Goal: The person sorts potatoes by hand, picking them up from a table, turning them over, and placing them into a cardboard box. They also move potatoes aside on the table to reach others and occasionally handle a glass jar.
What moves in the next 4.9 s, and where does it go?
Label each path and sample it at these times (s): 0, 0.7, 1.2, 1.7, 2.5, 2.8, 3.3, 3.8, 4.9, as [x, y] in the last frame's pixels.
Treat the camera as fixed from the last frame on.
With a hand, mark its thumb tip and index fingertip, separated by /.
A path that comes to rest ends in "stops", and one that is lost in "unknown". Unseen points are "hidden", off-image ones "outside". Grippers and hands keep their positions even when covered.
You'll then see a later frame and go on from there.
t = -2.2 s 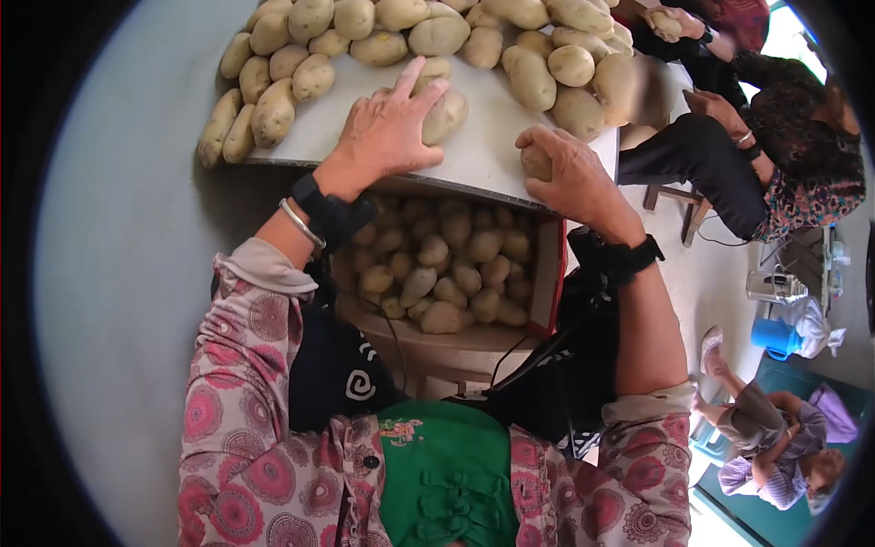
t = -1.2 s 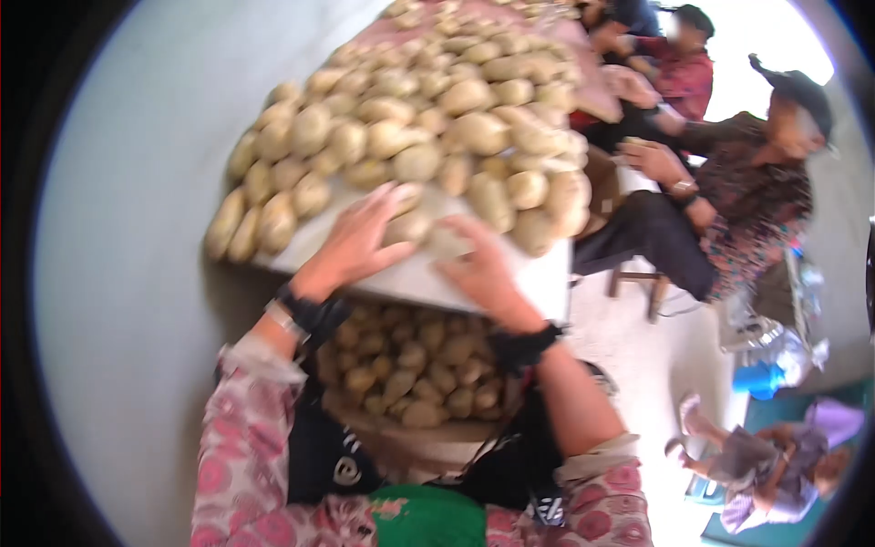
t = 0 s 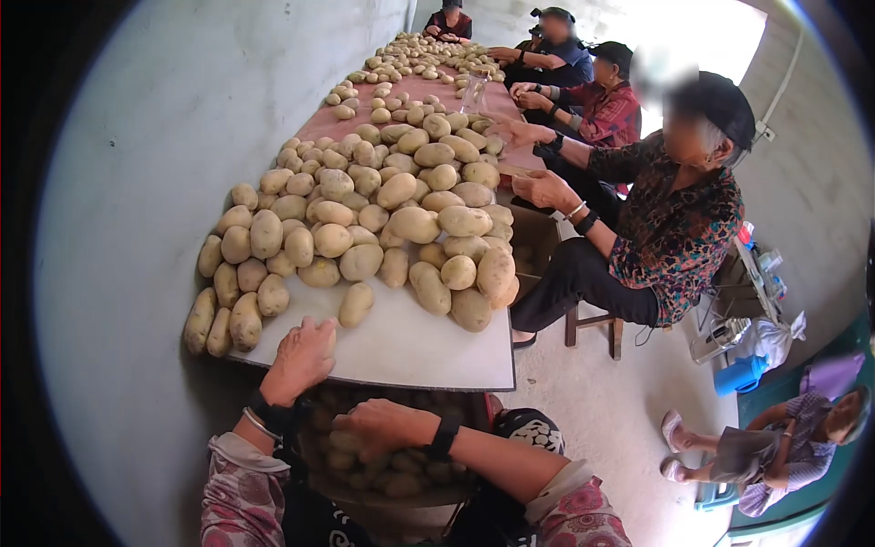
yellowish oval potato: [355, 304] [355, 304] [373, 296] [375, 334] [411, 347] [366, 395] hidden hidden hidden
left hand: [326, 360]/[330, 323] [326, 363]/[333, 326] [326, 364]/[343, 327] [328, 356]/[344, 331] [331, 361]/[342, 335] [324, 360]/[332, 333] [325, 369]/[332, 338] [319, 361]/[327, 330] [284, 307]/[273, 279]
right hand: [369, 449]/[342, 422] [356, 342]/[350, 303] [377, 314]/[376, 288] [388, 343]/[372, 318] [418, 356]/[406, 329] [383, 412]/[360, 390] [377, 433]/[359, 423] [386, 441]/[381, 440] [383, 448]/[378, 445]

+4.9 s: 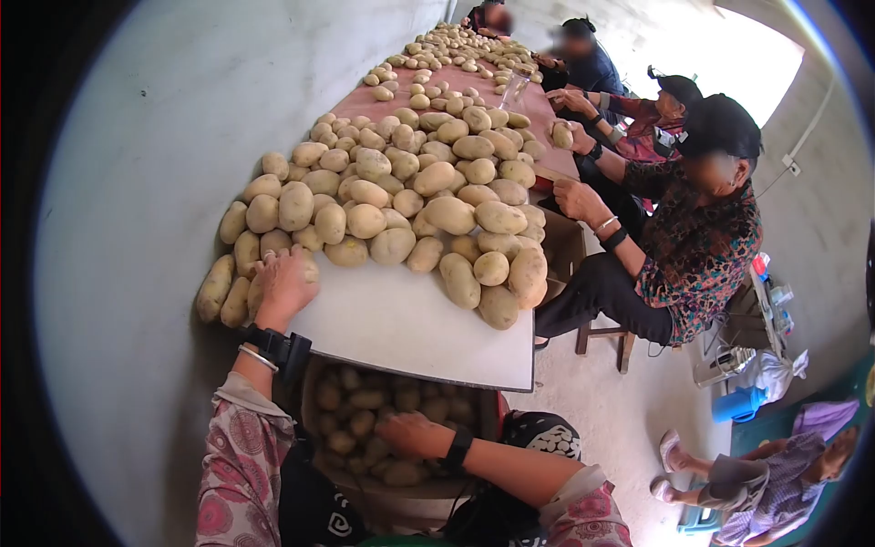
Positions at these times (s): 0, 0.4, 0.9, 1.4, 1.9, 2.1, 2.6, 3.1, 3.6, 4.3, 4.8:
small tan potato: [304, 271] [361, 294] hidden hidden hidden [449, 329] [442, 339] [446, 330] [417, 351] hidden hidden
left hand: [308, 284]/[299, 254] [359, 316]/[364, 284] [423, 342]/[433, 315] [439, 373]/[440, 317] [403, 366]/[404, 312] [397, 368]/[400, 320] [394, 369]/[397, 327] [368, 352]/[379, 321] [345, 337]/[353, 304] [332, 340]/[336, 307] [319, 289]/[326, 230]
right hand: [393, 439]/[388, 435] [382, 412]/[376, 405] [424, 312]/[428, 291] [424, 341]/[438, 305] [433, 370]/[430, 337] [438, 341]/[443, 311] [438, 354]/[438, 318] [440, 342]/[437, 309] [410, 364]/[405, 338] [384, 364]/[381, 351] [386, 373]/[387, 365]

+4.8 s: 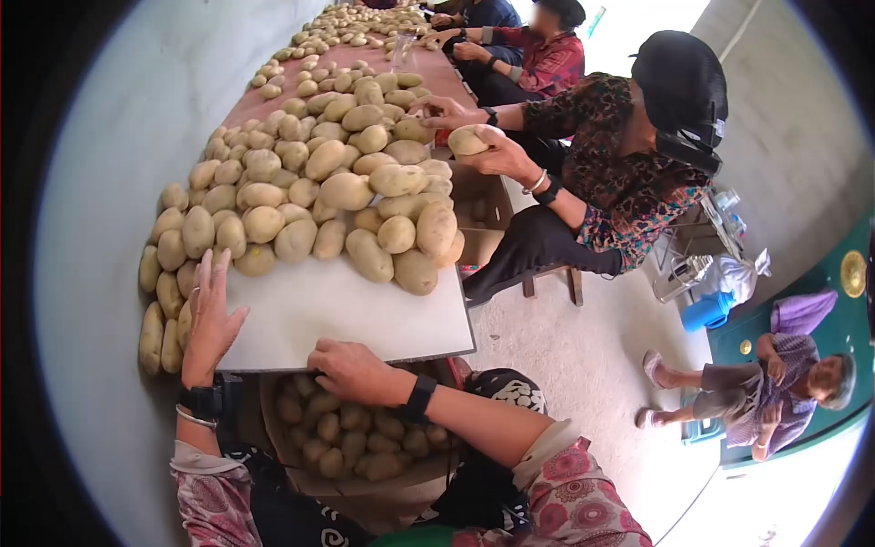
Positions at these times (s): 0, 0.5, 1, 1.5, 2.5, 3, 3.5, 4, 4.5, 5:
dark yellow potato: [254, 258] [254, 258] [252, 268] [272, 296] [285, 291] [284, 332] [280, 329] [315, 309] [344, 319] [377, 330]
round tan potato: [264, 224] [264, 224] [264, 224] [264, 224] [269, 259] [281, 309] [276, 304] [277, 324] [281, 321] [273, 326]
pale oval potato: [231, 235] [231, 235] [225, 253] hidden hidden hidden hidden [231, 316] [232, 317] [224, 342]
left hand: [238, 312]/[225, 251] [253, 263]/[251, 206] [250, 281]/[242, 250] [276, 311]/[254, 282] [300, 307]/[280, 256] [295, 346]/[289, 285] [290, 346]/[269, 260] [289, 329]/[280, 300] [293, 318]/[282, 302] [224, 362]/[199, 332]
right hand: [324, 378]/[322, 369] [320, 371]/[319, 366] [322, 365]/[318, 353] [312, 338]/[308, 321] [323, 339]/[317, 307] [302, 359]/[298, 290] [274, 333]/[271, 285] [315, 320]/[312, 292] [321, 385]/[302, 352] [371, 348]/[368, 320]

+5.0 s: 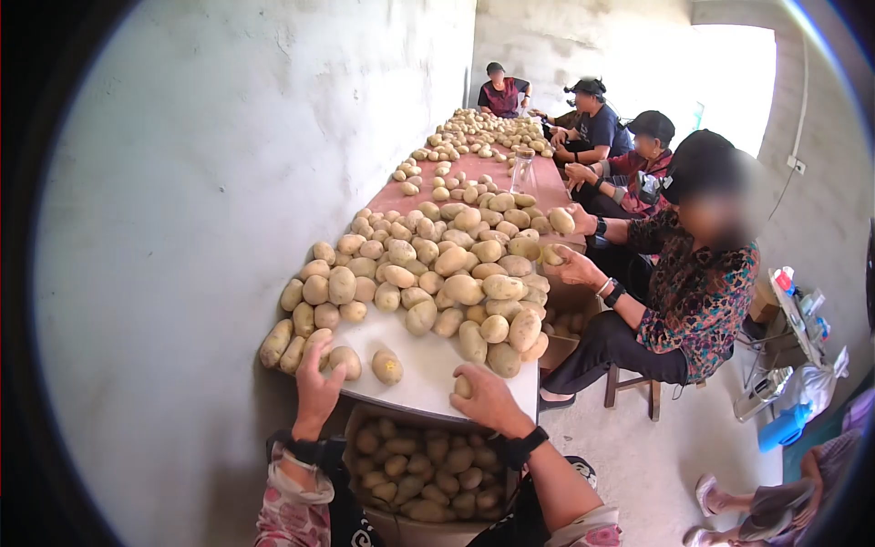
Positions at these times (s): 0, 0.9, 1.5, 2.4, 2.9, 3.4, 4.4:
dark yellow potato: [463, 387] [621, 410] [540, 417] hidden hidden hidden hidden
left hand: [346, 369]/[335, 344] [352, 492]/[348, 485] [403, 506]/[400, 484] [425, 532]/[425, 515] [404, 463]/[401, 439] [403, 381]/[398, 355] [476, 479]/[471, 450]
right hand: [455, 395]/[459, 376] [641, 396]/[630, 397] [554, 400]/[541, 395] [479, 461]/[481, 454] [456, 432]/[453, 423] [475, 431]/[475, 423] [474, 438]/[471, 428]

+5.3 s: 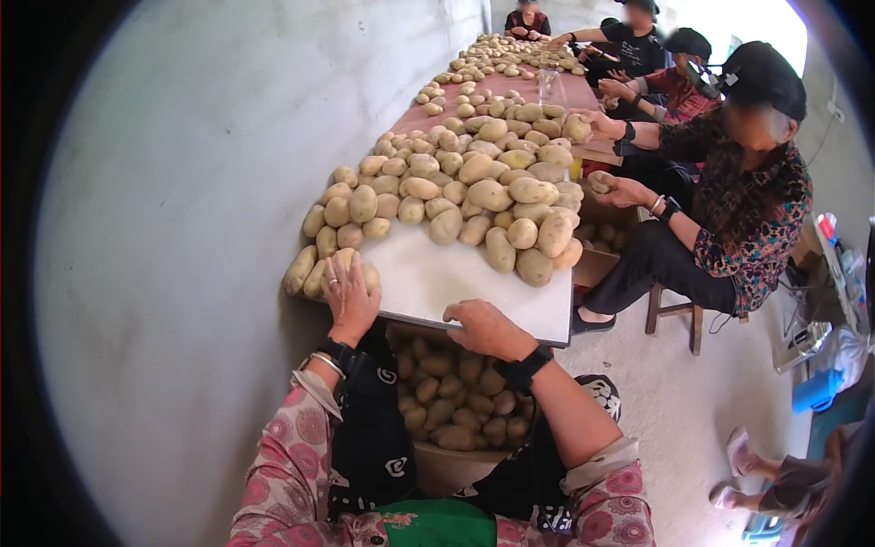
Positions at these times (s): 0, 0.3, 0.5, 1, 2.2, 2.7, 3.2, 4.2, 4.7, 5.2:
pale oval potato: [365, 278] [372, 274] [380, 283] [394, 299] [397, 296] [396, 295] [396, 295] [366, 247] stops
left hand: [376, 288]/[356, 256] [389, 291]/[385, 268] [394, 298]/[389, 272] [406, 307]/[395, 283] [408, 305]/[397, 282] [409, 304]/[398, 281] [409, 304]/[401, 282] [373, 267]/[377, 238] [396, 314]/[396, 288] [446, 411]/[449, 384]
right hand: [454, 332]/[452, 321] [454, 331]/[451, 319] [453, 336]/[451, 324] [467, 343]/[469, 330] [467, 348]/[470, 336] [470, 343]/[467, 335] [469, 345]/[467, 335] [465, 344]/[468, 330] [470, 349]/[472, 337] [478, 349]/[481, 335]

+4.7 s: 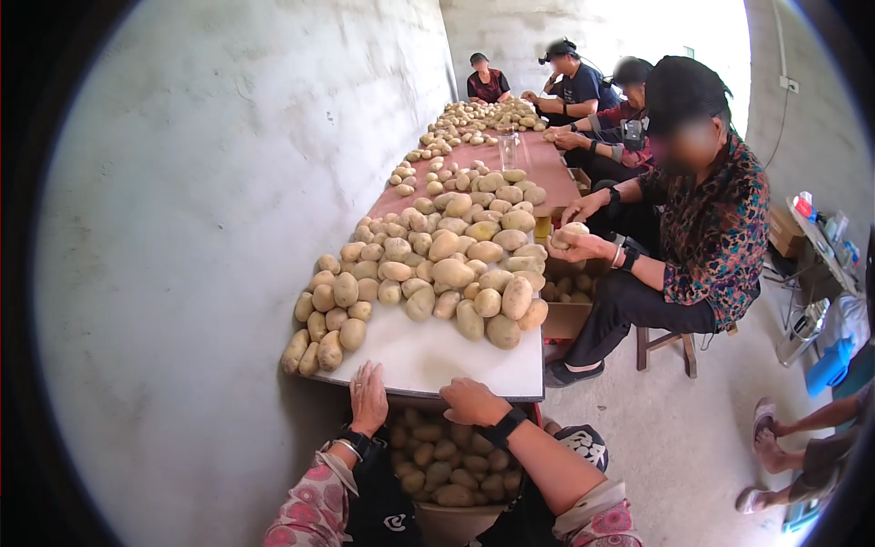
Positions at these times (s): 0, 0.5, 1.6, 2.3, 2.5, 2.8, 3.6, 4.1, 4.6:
small yellowish potato: hidden hidden hidden hidden hidden [414, 425] [365, 359] [354, 354] [353, 363]
left hand: [383, 387]/[380, 364] [442, 471]/[443, 446] [455, 459]/[454, 443] [462, 458]/[461, 452] [460, 468]/[460, 459] [425, 429]/[424, 414] [365, 374]/[358, 347] [357, 363]/[351, 341] [435, 421]/[436, 410]
right hand: [449, 412]/[450, 401] [457, 411]/[459, 399] [458, 399]/[458, 392] [455, 398]/[456, 387] [455, 402]/[458, 389] [458, 404]/[458, 389] [457, 401]/[457, 385] [460, 397]/[461, 386] [481, 372]/[480, 358]

